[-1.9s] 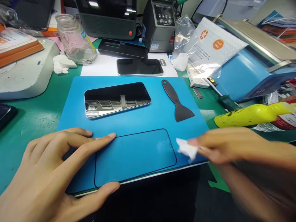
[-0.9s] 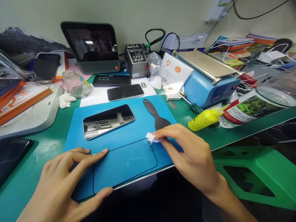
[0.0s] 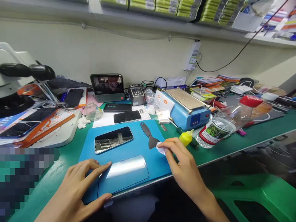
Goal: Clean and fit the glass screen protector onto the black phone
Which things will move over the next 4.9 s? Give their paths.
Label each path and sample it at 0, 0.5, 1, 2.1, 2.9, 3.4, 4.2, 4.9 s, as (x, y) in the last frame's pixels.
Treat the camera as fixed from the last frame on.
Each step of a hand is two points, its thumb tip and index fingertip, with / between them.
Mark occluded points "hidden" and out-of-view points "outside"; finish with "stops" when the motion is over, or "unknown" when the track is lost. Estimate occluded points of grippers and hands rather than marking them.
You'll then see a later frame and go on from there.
black-rimmed glass screen protector: (123, 176) (123, 161) (127, 161) (126, 156) (113, 139) (108, 151) (113, 159) (122, 166)
white cleaning wipe: (161, 148) (158, 140) (152, 142) (154, 144) (155, 139) (155, 139) (153, 142) (130, 153)
left hand: (105, 188)/(109, 164) (100, 160)/(103, 156) (100, 143)/(97, 152) (108, 172)/(104, 137) (103, 151)/(132, 129) (99, 137)/(128, 138) (99, 151)/(129, 144) (129, 170)/(126, 151)
right hand: (166, 148)/(158, 148) (158, 142)/(152, 128) (142, 171)/(150, 136) (139, 164)/(141, 137) (157, 175)/(144, 141) (152, 135)/(150, 128) (156, 141)/(152, 139) (135, 159)/(128, 159)

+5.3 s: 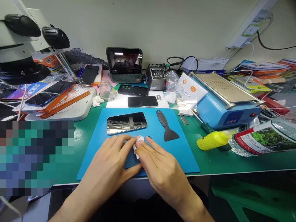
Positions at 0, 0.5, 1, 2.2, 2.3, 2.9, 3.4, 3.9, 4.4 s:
black-rimmed glass screen protector: (132, 155) (136, 155) (133, 154) (133, 153) (134, 153) (137, 153) (135, 152) (133, 153) (138, 152)
white cleaning wipe: (139, 146) (137, 144) (140, 145) (135, 140) (137, 141) (150, 141) (141, 143) (140, 147) (156, 144)
right hand: (145, 156)/(132, 150) (143, 144)/(135, 146) (139, 143)/(138, 147) (136, 138)/(136, 141) (135, 139)/(136, 142) (156, 140)/(150, 144) (143, 142)/(140, 146) (144, 143)/(140, 148) (156, 143)/(150, 146)

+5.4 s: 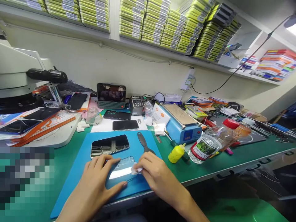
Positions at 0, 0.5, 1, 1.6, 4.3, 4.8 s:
black-rimmed glass screen protector: (120, 172) (120, 170) (99, 167) (107, 170) (98, 160) (99, 161)
white cleaning wipe: (137, 170) (148, 154) (154, 155) stops
black phone with silver edge: (110, 146) (110, 146) (110, 146) (110, 146) (94, 157) (95, 158)
left hand: (121, 178)/(119, 161) (122, 176)/(119, 154) (71, 160)/(112, 136) (99, 189)/(113, 142) (85, 179)/(86, 148) (84, 183)/(84, 147)
right hand: (139, 166)/(133, 171) (154, 152)/(147, 148) (113, 207)/(128, 147) (120, 181)/(124, 149) unknown

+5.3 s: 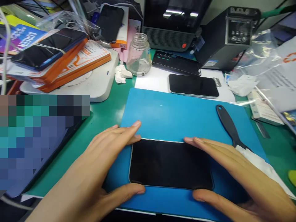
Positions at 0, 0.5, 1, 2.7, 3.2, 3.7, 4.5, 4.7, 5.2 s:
black-rimmed glass screen protector: (170, 164) (169, 166) (170, 166) (174, 170) (168, 167) (168, 164) (170, 170) stops
black phone with silver edge: (170, 165) (177, 169) (180, 169) (197, 174) (179, 167) (169, 165) (170, 172) stops
right hand: (195, 187)/(193, 145) (194, 191)/(197, 143) (193, 193)/(196, 145) (197, 194)/(197, 148) (194, 193)/(194, 148) (190, 183)/(188, 141) (280, 197)/(258, 195) (274, 211)/(248, 210) (263, 220)/(228, 208)

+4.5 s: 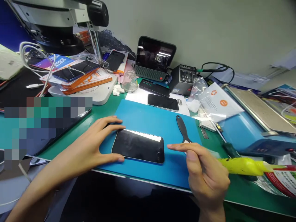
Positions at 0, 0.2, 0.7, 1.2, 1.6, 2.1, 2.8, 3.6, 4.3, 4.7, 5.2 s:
black plastic scraper: (184, 131) (184, 131) (184, 131) (184, 131) (184, 131) (184, 131) (184, 131) (180, 128) (190, 131) (202, 135) (171, 163)
right hand: (185, 151)/(174, 149) (179, 155)/(170, 157) (173, 158)/(162, 158) (160, 154)/(150, 153) (158, 168)/(146, 165) (156, 165)/(145, 164) (166, 152)/(158, 151) (179, 129)/(182, 128) (191, 130)/(186, 129) (202, 135)/(203, 132) (172, 163)/(170, 157)

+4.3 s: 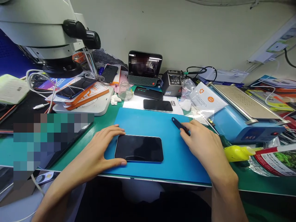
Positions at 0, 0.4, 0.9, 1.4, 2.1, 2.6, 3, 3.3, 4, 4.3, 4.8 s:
black plastic scraper: (184, 129) (191, 131) (168, 158) (169, 143) (162, 143) (155, 144) (152, 143) (153, 143) (149, 140) (148, 139) (140, 138)
left hand: (125, 158)/(124, 134) (125, 158)/(124, 133) (126, 158)/(125, 135) (125, 158)/(125, 134) (126, 159)/(124, 135) (127, 159)/(125, 135) (126, 159)/(124, 135) (126, 159)/(125, 134) (126, 158)/(125, 134) (126, 159)/(125, 134) (127, 160)/(124, 128)
right hand: (184, 127)/(181, 127) (191, 131)/(190, 128) (169, 158)/(166, 153) (170, 143)/(166, 141) (158, 137)/(161, 143) (154, 137)/(157, 146) (149, 135)/(154, 145) (150, 135)/(156, 145) (145, 132)/(151, 143) (143, 130)/(149, 141) (137, 129)/(144, 139)

